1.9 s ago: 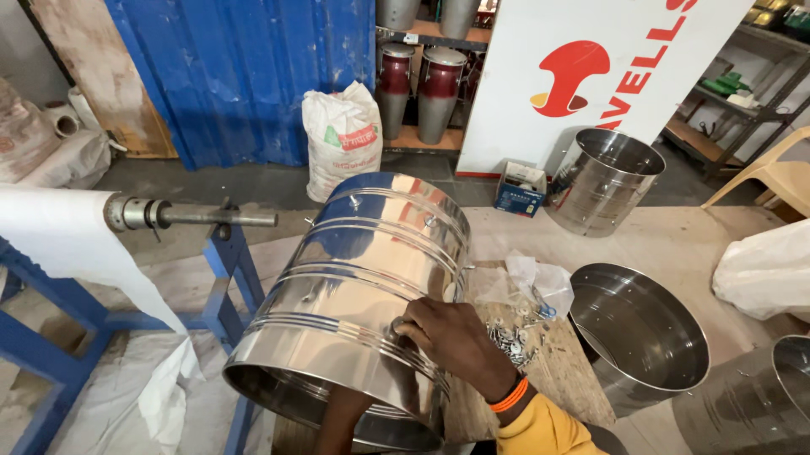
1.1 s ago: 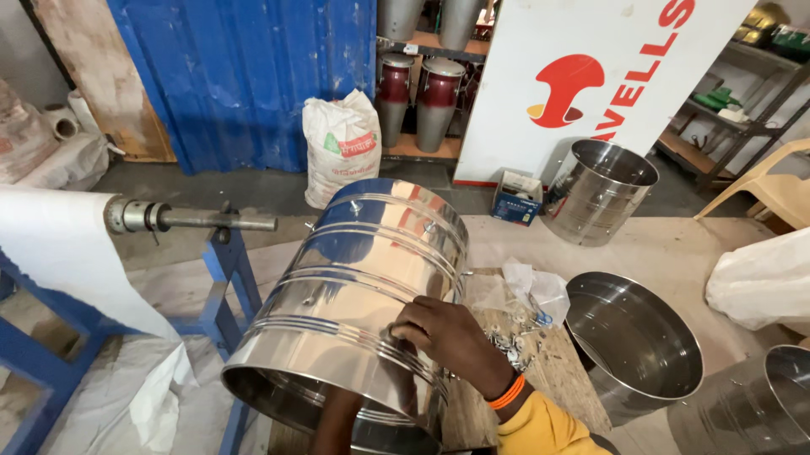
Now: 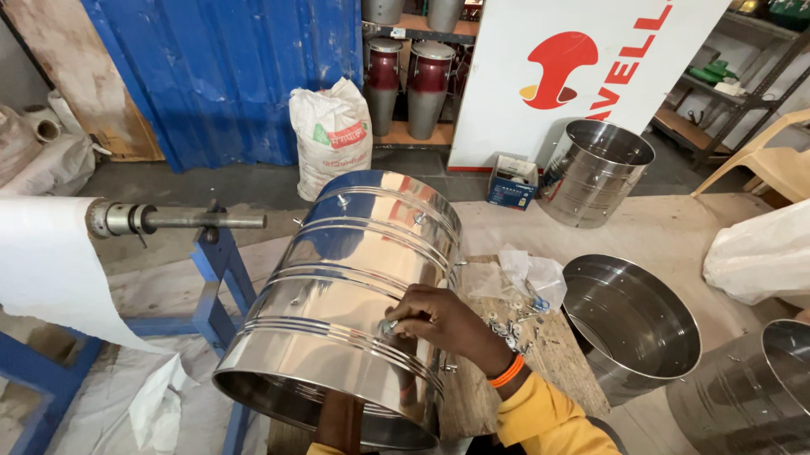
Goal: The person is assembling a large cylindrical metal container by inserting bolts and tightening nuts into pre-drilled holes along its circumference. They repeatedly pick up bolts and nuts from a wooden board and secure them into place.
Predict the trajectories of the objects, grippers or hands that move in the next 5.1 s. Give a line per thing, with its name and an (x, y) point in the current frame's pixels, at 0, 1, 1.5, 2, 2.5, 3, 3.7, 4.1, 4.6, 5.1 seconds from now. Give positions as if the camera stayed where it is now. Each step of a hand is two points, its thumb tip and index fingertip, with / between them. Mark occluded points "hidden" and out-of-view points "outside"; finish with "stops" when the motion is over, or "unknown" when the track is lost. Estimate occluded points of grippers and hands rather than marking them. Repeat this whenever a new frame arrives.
large ribbed steel drum shell: (351, 303) (349, 310) (348, 312) (346, 299) (348, 301) (346, 296) (348, 288) (343, 286) (340, 288) (329, 294)
right hand: (394, 330)/(394, 316) (386, 331)/(401, 326) (392, 338)/(391, 325) (381, 326)/(393, 318) (398, 328)/(380, 324) (394, 334)/(380, 316) (385, 312)/(401, 318) (386, 318)/(401, 320) (403, 319)/(370, 311) (373, 332)/(376, 314)

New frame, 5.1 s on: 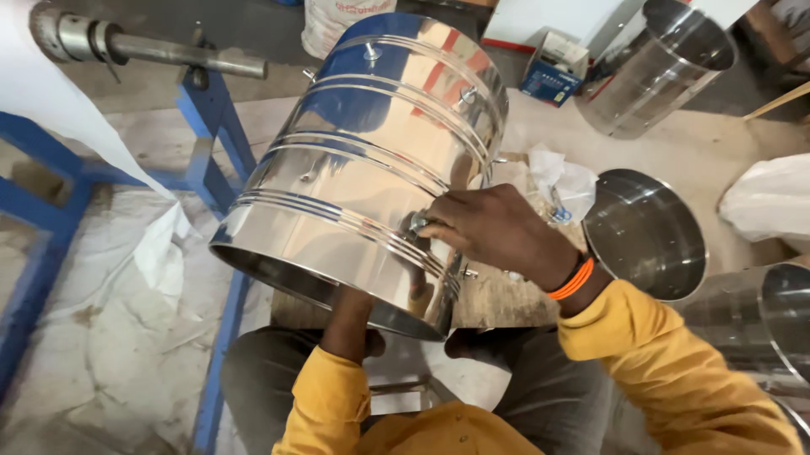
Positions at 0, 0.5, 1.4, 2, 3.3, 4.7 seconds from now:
large ribbed steel drum shell: (370, 174) (375, 171) (376, 169) (373, 181) (419, 179) (445, 210)
steel eye bolt with washer: (418, 222) (425, 217) (430, 216) (426, 229) (539, 321) (539, 321)
left hand: (404, 244)/(405, 230) (426, 226)/(434, 219) (430, 223)/(438, 211) (441, 238)/(443, 209) (283, 220)/(302, 210) (388, 331)/(404, 314)
right hand: (427, 236)/(434, 215) (444, 229)/(436, 210) (431, 215)/(452, 220) (464, 225)/(431, 213) (448, 353)/(495, 288) (591, 295)/(589, 291)

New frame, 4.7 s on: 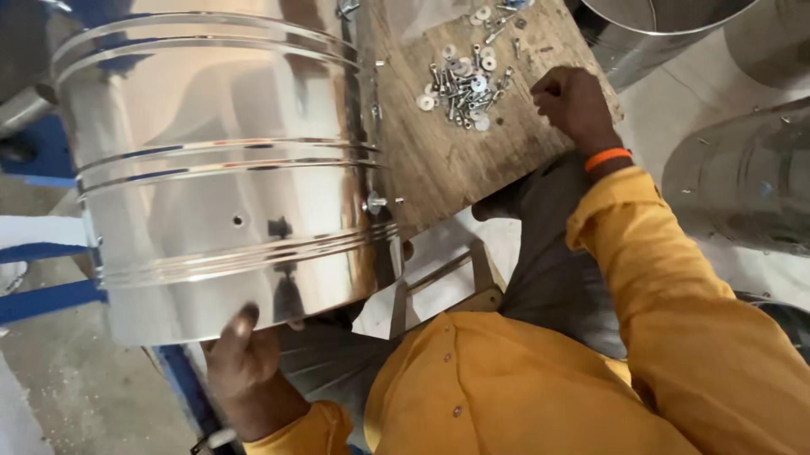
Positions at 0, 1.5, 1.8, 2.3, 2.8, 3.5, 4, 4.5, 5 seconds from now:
large ribbed steel drum shell: (228, 152) (235, 188) (236, 195) (237, 209) (237, 211) (236, 218) (235, 218) (239, 187) (239, 187)
left hand: (257, 317)/(258, 293) (353, 308)/(346, 288) (355, 308)/(348, 287) (357, 307)/(351, 286) (360, 304)/(354, 283) (363, 307)/(357, 287) (398, 324)/(393, 303) (445, 297)/(446, 283) (482, 241)/(471, 209)
right hand: (535, 103)/(532, 100) (508, 99)/(502, 91) (509, 102)/(503, 96) (527, 91)/(526, 82) (504, 86)/(502, 79) (528, 66)/(527, 66) (500, 78)/(512, 71) (516, 54)/(521, 64) (502, 205)/(494, 206)

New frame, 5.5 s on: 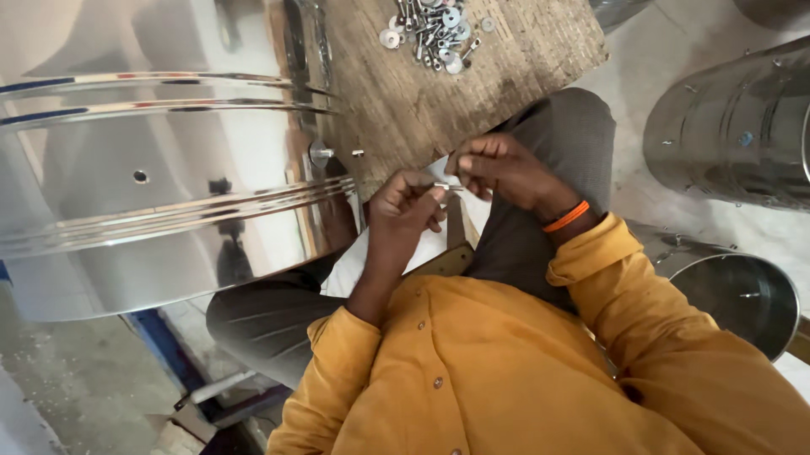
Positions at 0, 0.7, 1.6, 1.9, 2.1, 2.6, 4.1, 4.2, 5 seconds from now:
large ribbed steel drum shell: (165, 136) (165, 136) (165, 136) (165, 136) (165, 136) (165, 136) (165, 136) (165, 136) (146, 123)
steel eye bolt: (447, 187) (428, 203) (435, 182) (427, 181) (428, 193) (406, 194) (412, 166) (413, 166) (104, 134)
flat metal washer: hidden hidden (457, 62) (458, 178) (444, 189) (411, 197) hidden hidden (107, 128)
left hand: (440, 191)/(436, 188) (426, 197)/(425, 192) (427, 191)/(430, 184) (409, 187)/(417, 180) (412, 196)/(420, 189) (389, 196)/(400, 191) (420, 199)/(421, 188) (423, 200)/(422, 192) (181, 229)/(175, 227)
right hand: (464, 159)/(456, 170) (469, 113)/(468, 111) (465, 65)/(476, 71) (468, 169)/(467, 173) (449, 179)/(450, 181) (422, 200)/(416, 181) (432, 149)/(414, 148) (433, 151)/(414, 149) (120, 139)/(103, 98)

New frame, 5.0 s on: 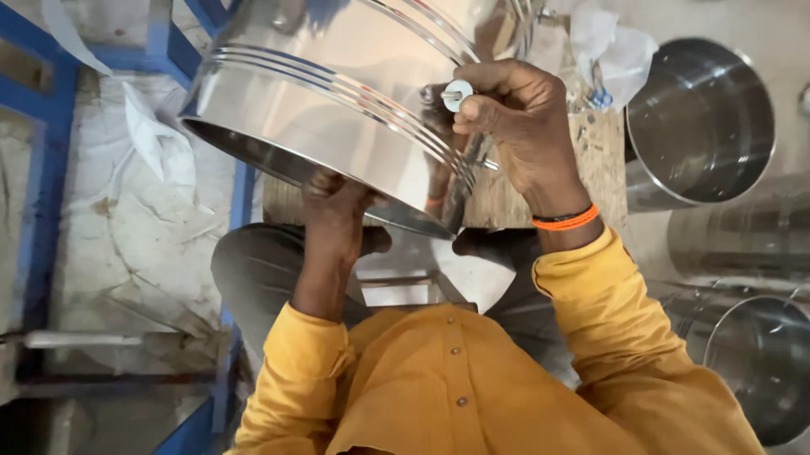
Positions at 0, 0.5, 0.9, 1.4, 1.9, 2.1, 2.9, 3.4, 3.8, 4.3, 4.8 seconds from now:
large ribbed steel drum shell: (361, 82) (360, 79) (365, 82) (367, 79) (368, 72) (372, 64) (375, 33) (377, 54) (376, 63) (371, 58) (379, 61)
steel eye bolt: (452, 96) (431, 93) (426, 99) (418, 109) (413, 105) (418, 108) (405, 96) stops
flat metal washer: (458, 95) (423, 97) (421, 104) (413, 113) (407, 109) hidden hidden hidden hidden hidden hidden
left hand: (367, 172)/(365, 169) (380, 140)/(376, 126) (406, 149)/(398, 131) (414, 143)/(408, 117) (416, 143)/(409, 122) (405, 147)/(402, 120) (404, 148)/(402, 126) (398, 160)/(395, 138) (407, 158)/(402, 138) (400, 162)/(396, 147) (413, 159)/(407, 133)
right hand: (470, 107)/(467, 77) (454, 95)/(452, 76) (435, 108)/(434, 84) (434, 111)/(420, 86) (424, 108)/(422, 95) (429, 106)/(433, 96) (409, 94)/(428, 89) (414, 104)/(427, 91) (413, 108)/(421, 98) (411, 101)/(421, 90) (418, 102)/(426, 91)

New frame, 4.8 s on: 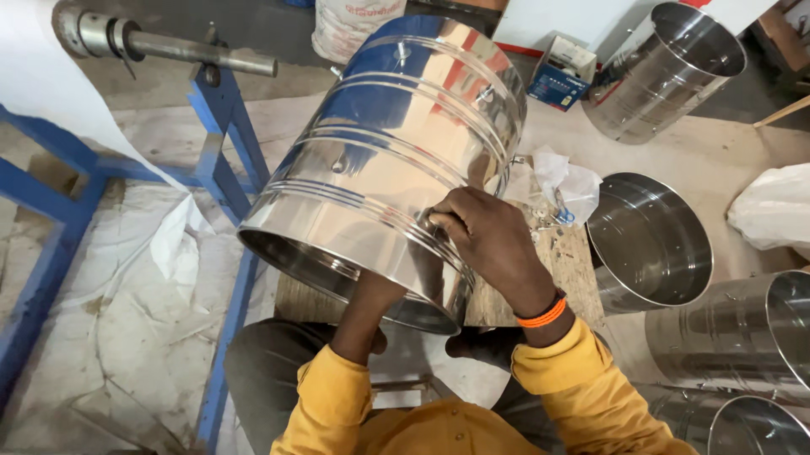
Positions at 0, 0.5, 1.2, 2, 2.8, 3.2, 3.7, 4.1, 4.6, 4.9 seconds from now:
large ribbed steel drum shell: (390, 174) (387, 169) (389, 177) (378, 180) (382, 183) (374, 187) (377, 170) (379, 181) (372, 179) (373, 179)
left hand: (418, 254)/(413, 233) (398, 246)/(399, 232) (406, 238)/(409, 220) unknown
right hand: (436, 220)/(443, 214) (435, 220)/(443, 212) (440, 219)/(445, 212) (438, 213)/(440, 196) (431, 216)/(457, 227) (434, 220)/(460, 227) (450, 205)/(458, 206) (442, 219)/(460, 216) (430, 214)/(453, 212) (445, 233)/(438, 203)

